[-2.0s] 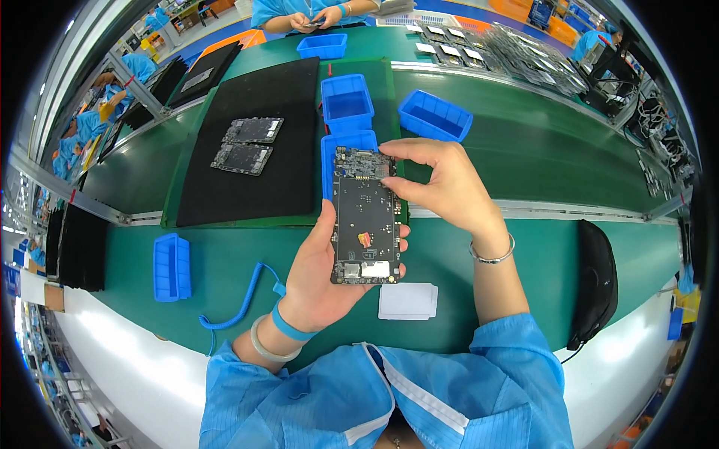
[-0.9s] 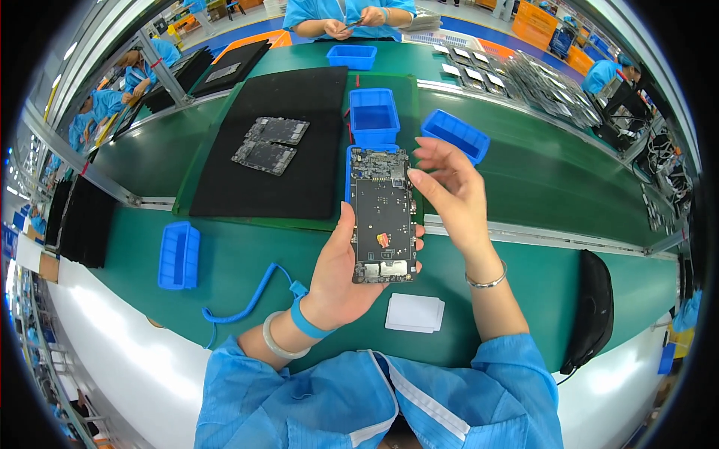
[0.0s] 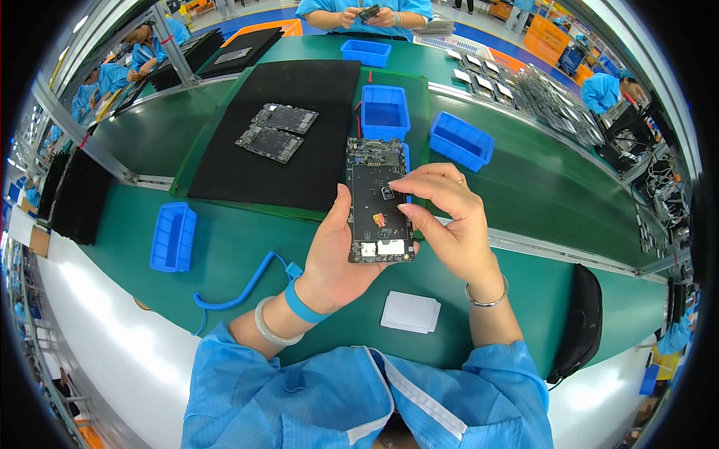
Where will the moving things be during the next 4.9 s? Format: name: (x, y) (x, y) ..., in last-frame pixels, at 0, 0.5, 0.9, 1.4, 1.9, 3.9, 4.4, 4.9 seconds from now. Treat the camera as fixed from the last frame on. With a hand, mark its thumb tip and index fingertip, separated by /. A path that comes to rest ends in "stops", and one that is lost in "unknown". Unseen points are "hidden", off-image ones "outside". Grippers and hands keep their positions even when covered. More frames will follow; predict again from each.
dark circuit board: (379, 200) (395, 206) (394, 208) (324, 161) (309, 157) (307, 154) (291, 99) (275, 72)
small orange flex component: (380, 220) (392, 229) (396, 232) hidden hidden hidden hidden hidden
small black component: (386, 193) (404, 206) hidden hidden hidden hidden hidden hidden
left hand: (339, 185)/(392, 184) (355, 189)/(408, 196) (355, 190)/(409, 201) (286, 151)/(335, 145) (281, 156)/(317, 148) (289, 159)/(328, 149) (277, 96)/(299, 87) (269, 71)/(271, 66)
right hand: (406, 213)/(399, 185) (408, 213)/(412, 201) (399, 235)/(402, 225) (438, 178)/(437, 174) (435, 97)/(434, 96) (413, 64)/(414, 61) (457, 224)/(457, 230) (453, 230)/(452, 235)

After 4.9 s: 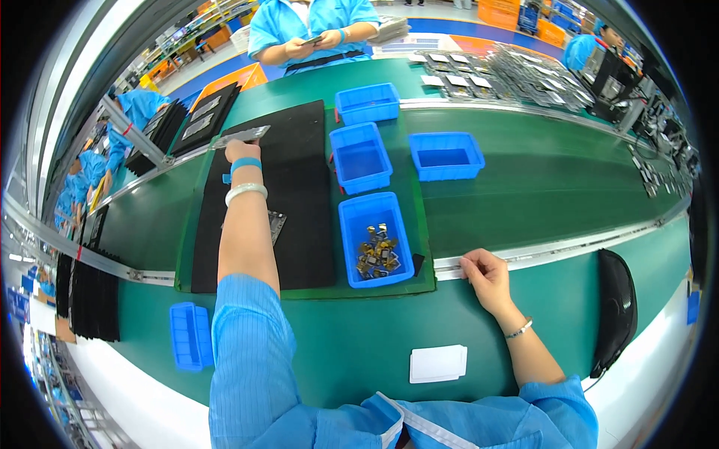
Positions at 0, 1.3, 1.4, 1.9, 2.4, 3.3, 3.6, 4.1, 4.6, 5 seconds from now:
dark circuit board: (240, 137) (236, 151) stops
dark circuit board: (272, 226) (254, 216) (265, 181) (277, 155) (288, 134) stops
blue plastic bin: (446, 155) (446, 155) (446, 155) (446, 155) (453, 158) (361, 136) stops
left hand: (235, 136)/(235, 129) (246, 232)/(248, 200) (261, 197)/(253, 172) (322, 113)/(310, 95) (431, 169)/(429, 158) (357, 115)/(323, 107) (332, 131)/(324, 133) (320, 139)/(302, 113) (400, 370)/(393, 325) (464, 401)/(480, 387)
right hand: (464, 261)/(464, 266) (458, 260)/(460, 263) (457, 261)/(459, 263) (456, 262)/(456, 265) (454, 257)/(454, 260) (449, 254)/(447, 255) (449, 254)/(446, 252) (441, 249)/(439, 249) (445, 248)/(442, 248) (486, 245)/(483, 241)

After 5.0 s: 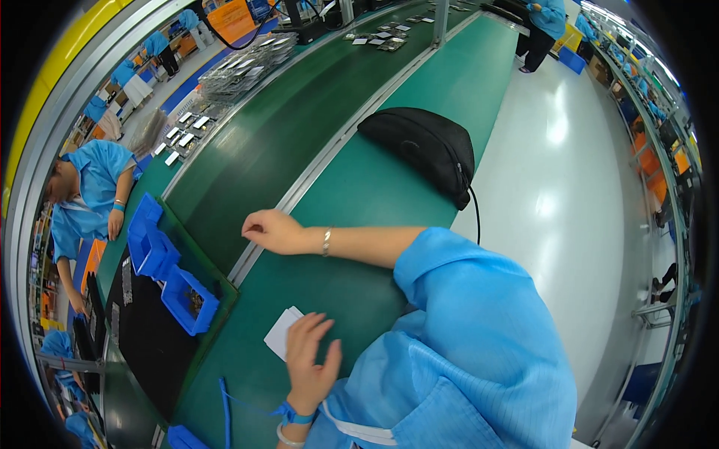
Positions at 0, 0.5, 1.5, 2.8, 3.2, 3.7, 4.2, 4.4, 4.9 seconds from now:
left hand: (334, 344)/(328, 326) (390, 331)/(386, 310) (304, 335)/(274, 313) outside unknown
right hand: (250, 234)/(250, 232) (405, 152)/(400, 113) (325, 318)/(279, 299) (284, 270)/(265, 258) (311, 258)/(295, 247) (308, 258)/(296, 246) (333, 197)/(324, 184) (348, 158)/(339, 145) (382, 72)/(385, 70)

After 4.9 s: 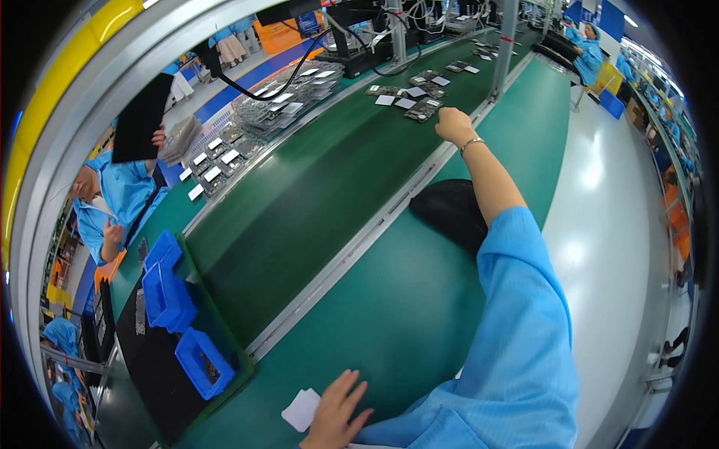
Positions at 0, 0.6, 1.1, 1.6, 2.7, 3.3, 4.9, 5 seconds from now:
dark circuit board: (422, 110) (415, 105) (322, 258) (268, 422) (211, 429) (206, 426) (157, 329) (156, 332)
white card: hidden hidden (304, 216) (264, 404) (303, 412) stops
small gold flex component: hidden hidden (348, 262) (325, 396) (254, 418) (244, 421) hidden hidden
left hand: (360, 411)/(361, 383) (393, 417)/(401, 392) (340, 386)/(312, 354) (262, 400)/(267, 388) (211, 414)/(221, 388) (204, 417)/(216, 394) (154, 333)/(152, 332) (137, 343)/(145, 336)
right hand: (439, 126)/(442, 123) (419, 121)/(420, 123) (370, 179)/(364, 179) (290, 379)/(289, 374) (239, 396)/(221, 382) (249, 417)/(244, 417) (387, 191)/(387, 186) (386, 159)/(388, 155)

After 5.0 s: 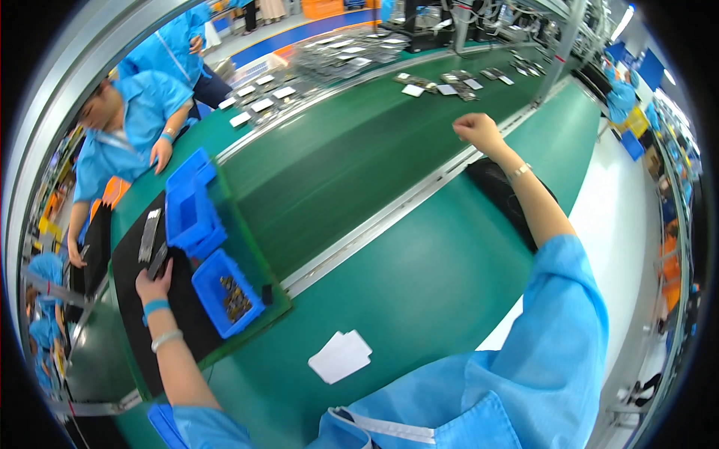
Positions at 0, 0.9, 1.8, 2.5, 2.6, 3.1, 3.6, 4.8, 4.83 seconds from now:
dark circuit board: (158, 260) (146, 283) (155, 270) stops
dark circuit board: (416, 82) (409, 80) (334, 271) (407, 297) (414, 293) (326, 358) (257, 358) (153, 288) (155, 284)
white card: (412, 90) (409, 91) (300, 236) (318, 357) (335, 354) (339, 360) (344, 367) stops
small gold flex component: hidden hidden (320, 310) (418, 327) (426, 323) (353, 390) (289, 380) hidden hidden
left hand: (133, 272)/(144, 265) (147, 285)/(151, 284) (292, 295)/(249, 235) (314, 355)/(301, 344) (332, 352)/(320, 346) (292, 358)/(349, 337) (221, 361)/(259, 329) (145, 293)/(152, 278) (148, 288)/(154, 274)
right hand: (448, 124)/(447, 122) (420, 96)/(425, 78) (332, 222)/(349, 235) (419, 280)/(410, 268) (424, 274)/(415, 261) (328, 343)/(312, 321) (297, 378)/(295, 375) (326, 302)/(321, 290) (339, 307)/(334, 293)

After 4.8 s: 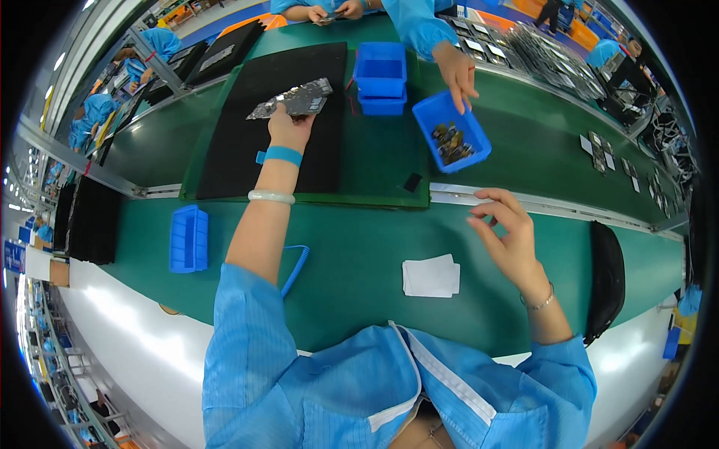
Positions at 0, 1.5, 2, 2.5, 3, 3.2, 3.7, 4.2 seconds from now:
dark circuit board: (286, 107) (303, 124) stops
dark circuit board: (598, 157) (598, 157) (598, 157) (593, 148) (537, 181) (500, 274) (468, 296) (512, 282)
stack of white cards: (431, 276) (490, 77) (435, 4) (435, 4) hidden hidden hidden hidden
white card: (585, 144) (585, 144) (585, 144) (576, 140) (534, 175) (511, 199) (431, 270) (429, 274)
left hand: (278, 105)/(291, 99) (417, 192)/(428, 201) (405, 195)/(415, 206) (406, 199)/(414, 208) (482, 228)/(476, 185) (481, 283)/(493, 258) (431, 258)/(429, 253) (412, 145)/(409, 114)
right hand: (467, 225)/(472, 212) (488, 79)/(488, 77) (477, 53)/(483, 59) (573, 153)/(591, 153) (550, 186)/(537, 182) (508, 266)/(488, 241) (486, 270)/(481, 253) (513, 264)/(505, 252)

